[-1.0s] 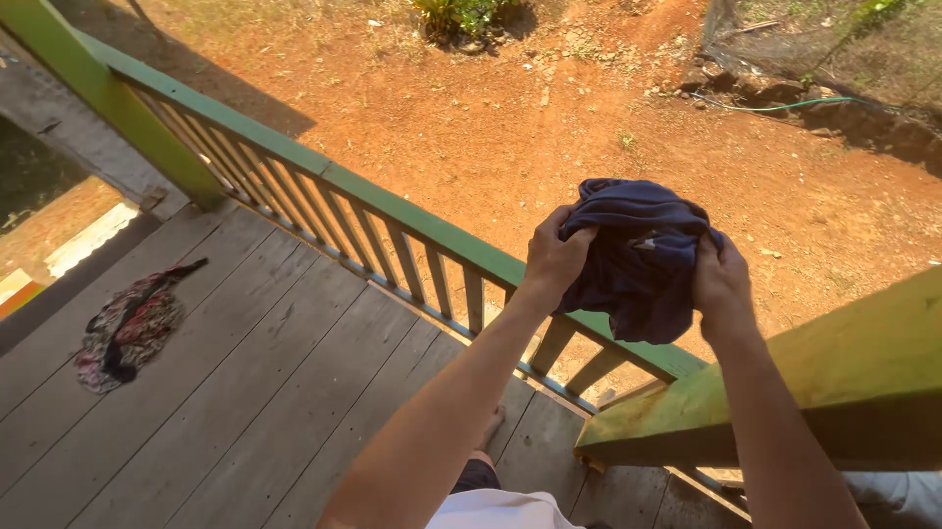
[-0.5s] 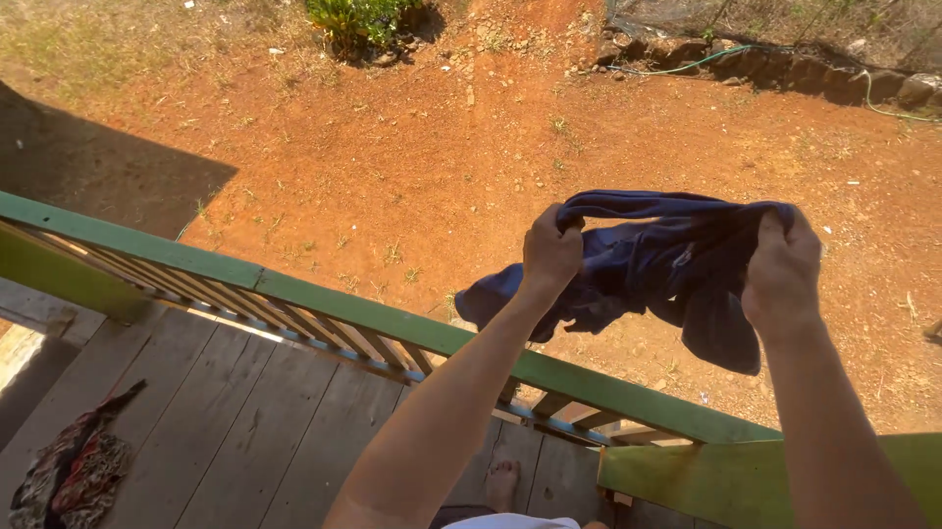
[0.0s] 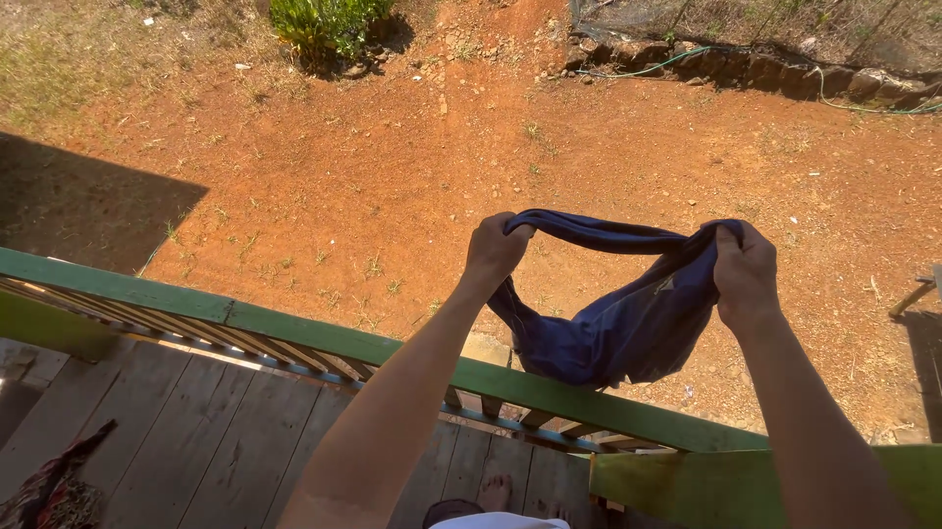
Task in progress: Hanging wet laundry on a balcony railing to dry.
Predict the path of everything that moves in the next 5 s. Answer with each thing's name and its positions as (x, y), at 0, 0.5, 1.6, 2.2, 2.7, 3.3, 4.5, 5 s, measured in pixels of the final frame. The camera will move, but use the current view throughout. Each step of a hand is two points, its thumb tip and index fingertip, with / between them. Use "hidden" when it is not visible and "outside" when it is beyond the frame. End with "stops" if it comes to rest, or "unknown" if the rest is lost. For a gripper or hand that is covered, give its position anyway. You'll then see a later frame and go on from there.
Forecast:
navy blue shirt: (626, 320) (651, 317) (631, 321) (651, 323) (631, 312) (615, 293) (569, 264) (514, 345)
left hand: (529, 226)/(524, 236) (505, 285)/(480, 274) (634, 261)/(645, 271) (638, 263)/(637, 274) (593, 292)/(586, 268) (633, 286)/(631, 252) (465, 225)/(463, 197) (427, 369)/(435, 340)
right hand: (720, 227)/(703, 228) (744, 217)/(727, 224) (673, 312)/(713, 276) (706, 278)/(679, 275) (668, 263)/(654, 261) (664, 307)/(677, 265) (680, 255)/(695, 254) (598, 396)/(609, 384)

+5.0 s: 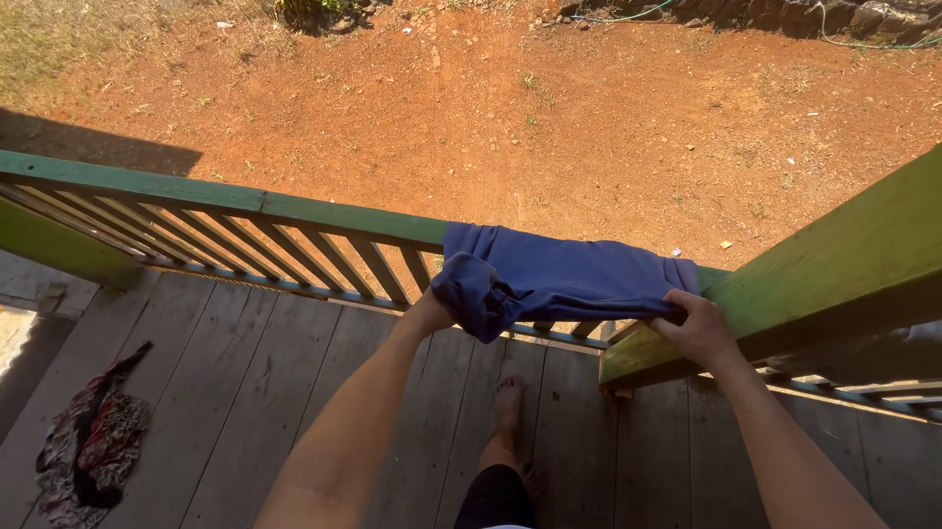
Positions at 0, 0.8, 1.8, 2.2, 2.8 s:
navy blue shirt: (567, 279) (553, 307) (567, 295) stops
left hand: (486, 305)/(490, 278) (442, 369)/(447, 337) (506, 344)/(507, 310) (563, 351)/(566, 323) outside/(908, 502)
right hand: (653, 321)/(661, 310) (616, 405)/(621, 382) (636, 381)/(641, 358) (660, 375)/(668, 350) outside

